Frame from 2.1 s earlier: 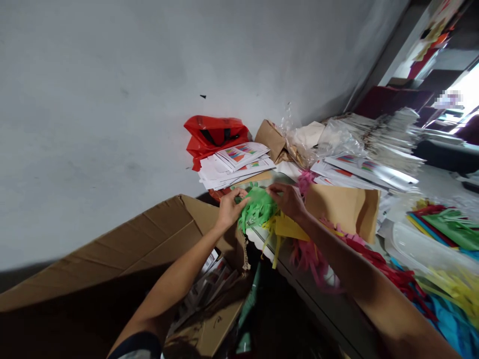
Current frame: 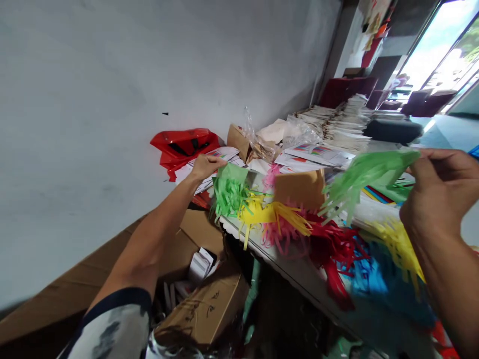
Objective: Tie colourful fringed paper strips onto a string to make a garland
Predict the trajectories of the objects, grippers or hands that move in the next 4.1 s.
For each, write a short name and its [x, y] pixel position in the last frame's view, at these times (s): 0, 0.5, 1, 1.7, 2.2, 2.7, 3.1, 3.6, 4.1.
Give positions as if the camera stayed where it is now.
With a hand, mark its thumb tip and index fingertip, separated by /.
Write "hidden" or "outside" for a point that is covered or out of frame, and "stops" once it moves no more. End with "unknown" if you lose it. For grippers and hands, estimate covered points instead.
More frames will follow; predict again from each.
light green fringed tissue paper strip: [367, 175] [431, 202] outside outside outside outside outside outside outside
light green fringed tissue paper strip: [233, 182] [237, 150] [312, 227] [289, 223] stops
left hand: [226, 159]/[222, 159] [222, 130]/[222, 136] [319, 239]/[327, 233] outside outside outside outside outside outside
right hand: [411, 152]/[413, 150] outside outside outside outside outside outside unknown

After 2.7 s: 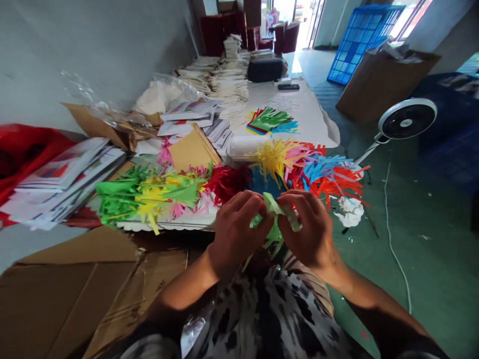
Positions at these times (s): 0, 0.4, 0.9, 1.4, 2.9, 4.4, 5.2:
light green fringed tissue paper strip: [272, 219] [285, 208] [318, 161] [312, 168] [287, 228] [286, 217] [287, 216]
left hand: [268, 210]/[263, 219] [287, 208]/[279, 179] [287, 166]/[287, 140] [288, 179]/[288, 176] [276, 244]/[285, 227] [287, 236]/[289, 224] [283, 231]/[288, 223]
right hand: [283, 213]/[280, 202] [298, 205]/[291, 194] [344, 168]/[335, 156] [338, 167]/[327, 159] [303, 240]/[289, 227] [298, 217]/[299, 208] [297, 232]/[290, 225]

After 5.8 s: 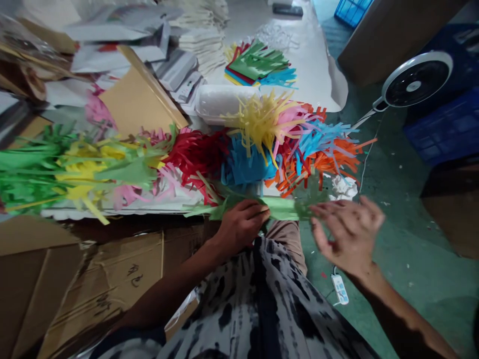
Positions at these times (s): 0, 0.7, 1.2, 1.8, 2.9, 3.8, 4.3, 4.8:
left hand: [265, 220]/[272, 214] [253, 203]/[248, 205] [262, 207]/[271, 205] [263, 215]/[269, 212] [259, 199]/[254, 199] [268, 199]/[269, 201] [262, 196]/[257, 197] [267, 208]/[272, 208]
right hand: [311, 220]/[310, 210] [285, 204]/[288, 204] [281, 210]/[273, 207] [297, 217]/[286, 212] [286, 201]/[287, 199] [281, 206]/[280, 203] [287, 200]/[288, 201] [282, 213]/[275, 207]

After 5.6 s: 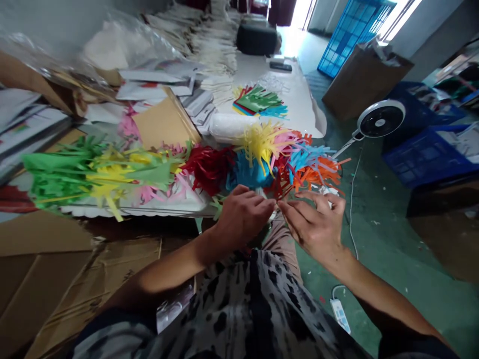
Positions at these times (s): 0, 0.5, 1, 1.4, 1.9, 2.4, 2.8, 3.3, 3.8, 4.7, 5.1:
light green fringed tissue paper strip: [275, 204] [250, 231] [236, 219] [212, 212] [204, 213] [215, 214] [227, 215] [228, 215] [233, 218] [236, 214] [244, 221]
small white twist tie: hidden hidden hidden hidden hidden [209, 172] [228, 182] [232, 190] [235, 194] [238, 191] hidden
left hand: [276, 207]/[274, 209] [262, 208]/[262, 216] [230, 192]/[226, 199] [200, 182]/[204, 186] [193, 187]/[194, 189] [207, 183]/[209, 185] [228, 188]/[227, 190] [232, 196]/[233, 198] [237, 201]/[221, 180] [238, 193]/[231, 192] [245, 203]/[248, 204]
right hand: [286, 207]/[279, 205] [277, 204]/[261, 199] [227, 192]/[221, 193] [215, 129]/[215, 132] [226, 126]/[226, 127] [217, 172]/[214, 174] [235, 183]/[226, 182] [237, 191]/[234, 193] [242, 193]/[239, 195] [244, 195]/[243, 192] [249, 197]/[251, 202]

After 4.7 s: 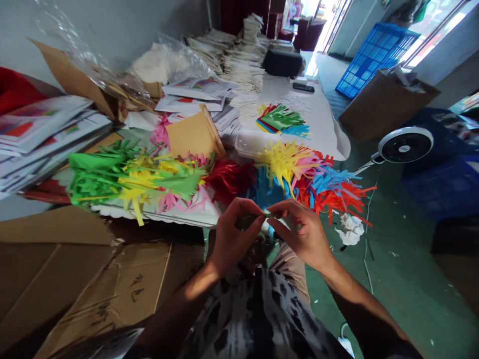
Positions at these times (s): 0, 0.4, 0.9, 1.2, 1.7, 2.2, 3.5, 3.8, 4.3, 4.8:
light green fringed tissue paper strip: [256, 234] [264, 243] [268, 236] [270, 201] [272, 157] [276, 156] stops
light green fringed tissue paper strip: [182, 183] [182, 183] [182, 183] [182, 183] [191, 175] [222, 177] [349, 180] [368, 189] [294, 230] [293, 231]
left hand: [266, 216]/[258, 214] [271, 227]/[272, 227] [272, 227]/[275, 231] [228, 219]/[226, 207] [190, 188]/[192, 179] [202, 184]/[203, 167] [329, 183]/[337, 167] [315, 181]/[338, 149] [276, 262]/[295, 236] [283, 243]/[285, 244]
right hand: [271, 219]/[270, 216] [276, 221]/[277, 227] [274, 224]/[269, 223] unknown

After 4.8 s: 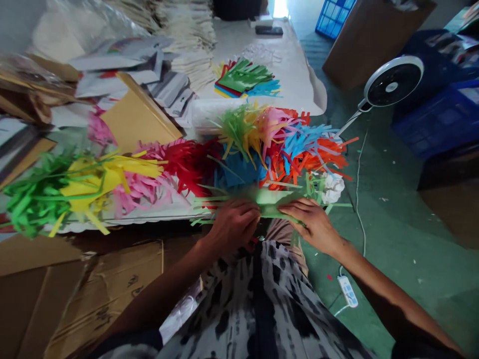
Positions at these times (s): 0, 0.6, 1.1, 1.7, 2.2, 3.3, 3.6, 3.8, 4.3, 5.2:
light green fringed tissue paper strip: [270, 203] [272, 201] [271, 200] [276, 200] [261, 200] [273, 203] [273, 202] [274, 202] [280, 204] [274, 201]
left hand: [259, 218]/[262, 219] [257, 201]/[254, 202] [257, 198]/[255, 191] [275, 224]/[281, 209] [228, 201]/[220, 206] [257, 201]/[253, 202] [260, 200]/[258, 196] [268, 210]/[275, 211] [265, 211]/[271, 207] [258, 197]/[255, 198]
right hand: [287, 222]/[279, 212] [288, 199]/[292, 199] [289, 200]/[292, 202] [295, 212]/[289, 197] [292, 216]/[286, 210] [289, 202]/[294, 205] [289, 201]/[290, 199] [288, 210]/[278, 208] [299, 214]/[292, 212] [290, 202]/[293, 203]

